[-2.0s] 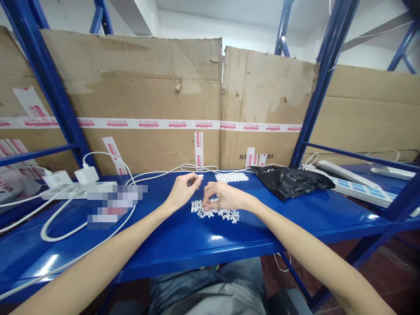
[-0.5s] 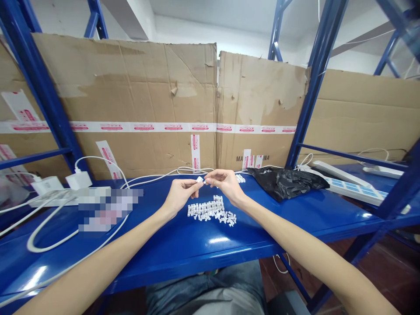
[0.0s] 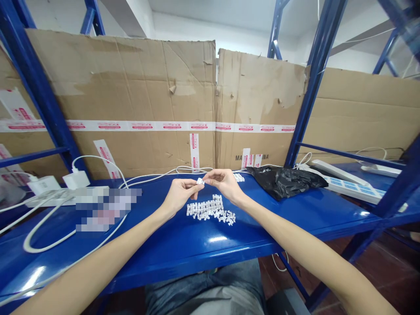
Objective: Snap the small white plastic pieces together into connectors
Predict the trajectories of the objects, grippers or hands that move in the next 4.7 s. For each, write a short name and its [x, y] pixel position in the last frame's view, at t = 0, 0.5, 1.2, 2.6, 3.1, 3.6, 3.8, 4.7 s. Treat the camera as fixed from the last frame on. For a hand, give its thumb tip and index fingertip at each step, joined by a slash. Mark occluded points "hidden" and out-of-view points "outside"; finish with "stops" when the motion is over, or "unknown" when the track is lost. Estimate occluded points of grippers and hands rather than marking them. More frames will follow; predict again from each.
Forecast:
white plastic connector: [199, 181] [199, 181] [201, 186] [204, 185] [206, 185] [233, 186] [231, 185] hidden
left hand: [206, 185]/[204, 190] [205, 184]/[202, 190] [205, 189]/[200, 199] [207, 188]/[202, 196] [207, 186]/[202, 197] [196, 179]/[198, 189] stops
right hand: [203, 182]/[204, 180] [204, 181]/[205, 180] [205, 185]/[204, 184] [203, 184]/[204, 184] [205, 182]/[207, 183] [236, 190]/[233, 186] [233, 190]/[230, 187] [228, 186]/[225, 183]

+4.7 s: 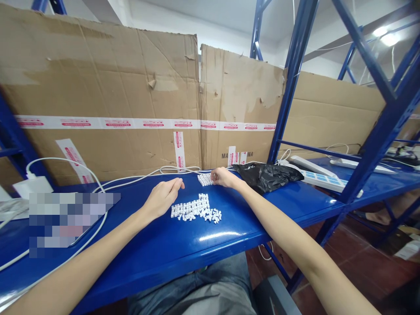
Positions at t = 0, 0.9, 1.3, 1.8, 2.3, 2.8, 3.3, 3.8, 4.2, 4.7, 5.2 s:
white plastic connector: hidden hidden hidden [185, 185] [174, 180] [179, 182] [183, 181] [184, 183] [185, 183] [185, 182] [187, 186]
left hand: [182, 180]/[183, 191] [181, 180]/[183, 191] [181, 180]/[183, 191] [193, 185]/[194, 185] [181, 178]/[179, 181] [185, 183]/[187, 180] [189, 183]/[184, 179] [191, 185]/[187, 184] [191, 186]/[187, 186] [190, 182]/[190, 186] [188, 185]/[186, 191]
right hand: [214, 184]/[212, 182] [207, 184]/[205, 185] [197, 193]/[200, 191] [186, 188]/[184, 184] [180, 218]/[178, 220] [178, 225]/[178, 230] [187, 183]/[187, 181] [187, 184]/[187, 185] [188, 184]/[188, 182] [185, 183]/[189, 184] [185, 187]/[189, 186]

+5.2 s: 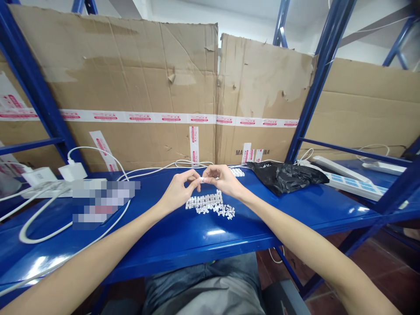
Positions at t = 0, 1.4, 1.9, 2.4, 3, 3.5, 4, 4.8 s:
left hand: [203, 178]/[201, 184] [200, 175]/[199, 178] [201, 175]/[199, 179] [201, 175]/[200, 179] [202, 174]/[199, 176] [204, 174]/[197, 177] [205, 177]/[201, 178] [207, 181]/[204, 187]
right hand: [200, 180]/[204, 180] [195, 211]/[195, 214] [201, 209]/[194, 216] [201, 210]/[197, 219] [203, 174]/[204, 173] [202, 176]/[202, 175] [201, 177]/[200, 171] [203, 180]/[203, 172]

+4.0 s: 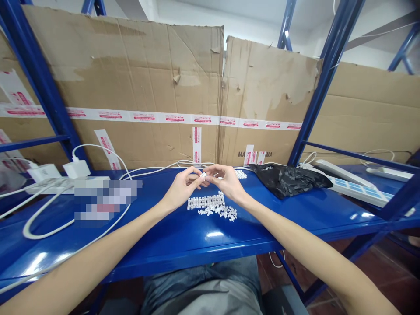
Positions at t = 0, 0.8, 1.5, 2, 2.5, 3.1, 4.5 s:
white plastic connector: [203, 176] [205, 178] [206, 177] [205, 177] [206, 179] [234, 179] hidden
left hand: [208, 178]/[204, 178] [210, 182]/[206, 188] [208, 178]/[206, 187] [209, 180]/[207, 187] [209, 180]/[206, 188] [199, 173]/[202, 168] [200, 175]/[204, 170]
right hand: [204, 177]/[203, 172] [206, 180]/[206, 173] [204, 173]/[206, 176] [203, 177]/[206, 177] [203, 175]/[206, 176] [235, 183]/[232, 180] [233, 180]/[231, 180]

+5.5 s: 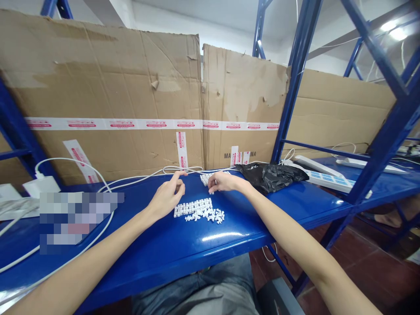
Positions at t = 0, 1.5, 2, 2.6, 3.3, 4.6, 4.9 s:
left hand: [184, 185]/[188, 177] [190, 186]/[190, 184] [187, 187]/[189, 183] [195, 189]/[194, 186] [198, 191]/[187, 187] [195, 187]/[185, 186] [195, 188]/[188, 187]
right hand: [210, 195]/[210, 192] [186, 216]/[188, 218] [188, 200]/[188, 205] [189, 185]/[191, 183] [191, 185]/[189, 185] [189, 183]/[189, 182] [189, 186]/[190, 185]

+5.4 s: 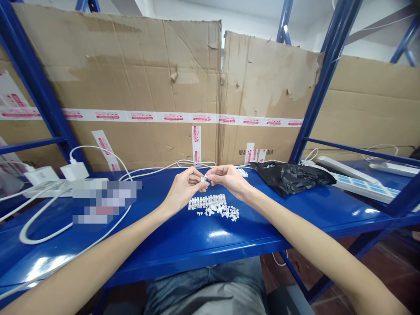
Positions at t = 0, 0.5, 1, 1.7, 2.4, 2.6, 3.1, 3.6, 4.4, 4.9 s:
white plastic connector: [203, 179] [203, 182] [203, 175] [197, 171] [204, 177] [205, 179] [204, 178] stops
left hand: [211, 182]/[202, 180] [209, 184]/[202, 182] [206, 176]/[205, 184] [199, 171]/[198, 175] [205, 175]/[205, 183] [205, 176]/[208, 183] [205, 175]/[205, 184] [204, 173]/[206, 178] [207, 175]/[205, 185] [209, 179]/[205, 187]
right hand: [206, 178]/[206, 178] [205, 180]/[205, 178] [206, 174]/[206, 178] [198, 212]/[203, 208] [208, 174]/[206, 176] [208, 175]/[205, 178] [206, 176]/[205, 180] [204, 178]/[203, 180] [207, 178]/[211, 182] [205, 178]/[208, 185]

